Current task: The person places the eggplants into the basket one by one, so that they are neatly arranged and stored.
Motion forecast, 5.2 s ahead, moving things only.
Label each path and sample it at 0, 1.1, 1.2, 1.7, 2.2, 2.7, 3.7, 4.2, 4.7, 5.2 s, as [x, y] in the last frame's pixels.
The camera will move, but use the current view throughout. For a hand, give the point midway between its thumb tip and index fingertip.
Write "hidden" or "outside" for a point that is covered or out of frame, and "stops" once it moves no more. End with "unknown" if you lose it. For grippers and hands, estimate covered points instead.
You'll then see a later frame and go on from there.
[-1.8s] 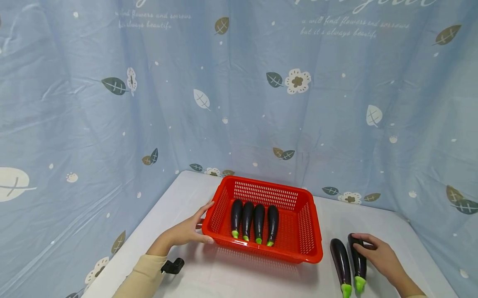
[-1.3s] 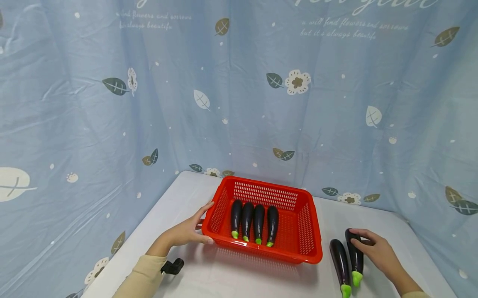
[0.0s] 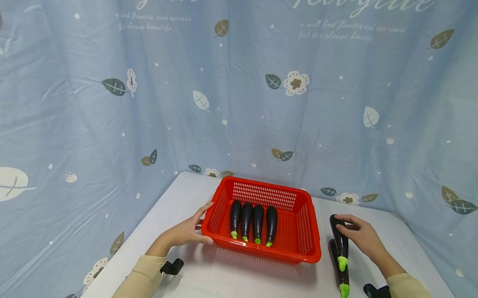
dark purple eggplant with green stem: [341, 241] [326, 227] [323, 226] [314, 220] [305, 215] [298, 213] [286, 220] [285, 221] [283, 226] [281, 227]
right hand: [336, 223] [321, 209] [320, 208] [310, 202] [302, 198] [295, 196] [280, 206] [279, 209] [279, 212] [276, 214]

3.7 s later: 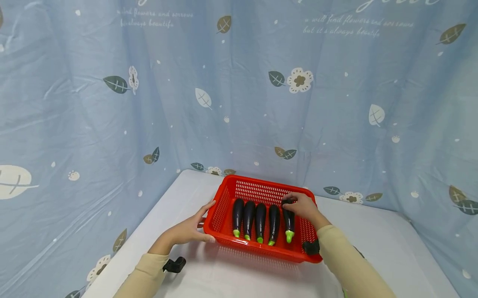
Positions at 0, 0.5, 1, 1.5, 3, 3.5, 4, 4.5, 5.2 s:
right hand: [283, 205] [281, 207] [282, 211] [279, 213] [285, 205] [291, 203] [301, 200] [311, 204] [323, 216]

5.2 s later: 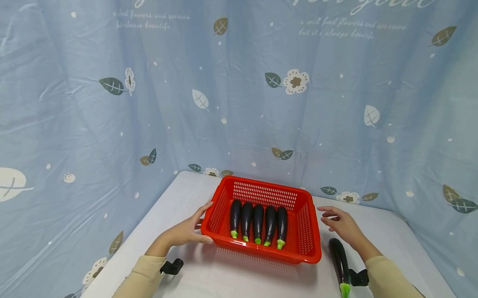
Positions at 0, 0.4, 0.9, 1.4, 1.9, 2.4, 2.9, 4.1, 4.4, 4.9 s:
dark purple eggplant with green stem: [340, 266] [340, 266] [340, 266] [340, 266] [338, 263] [337, 260] [337, 255] [334, 246] [334, 243] [329, 237]
right hand: [320, 216] [326, 220] [335, 231] [334, 241] [333, 246] [333, 244] [332, 240] [332, 231] [332, 226] [331, 221]

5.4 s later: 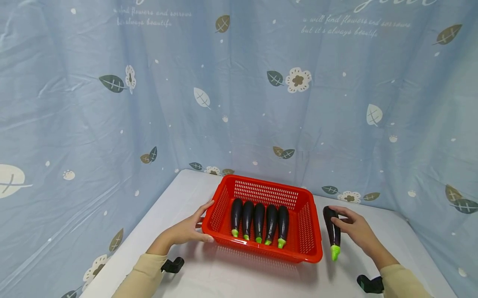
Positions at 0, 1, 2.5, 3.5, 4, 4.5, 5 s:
dark purple eggplant with green stem: [333, 232] [318, 218] [292, 218] [292, 223] [288, 224] stops
right hand: [331, 214] [315, 201] [287, 203] [288, 209] [286, 210] [286, 214] [285, 214]

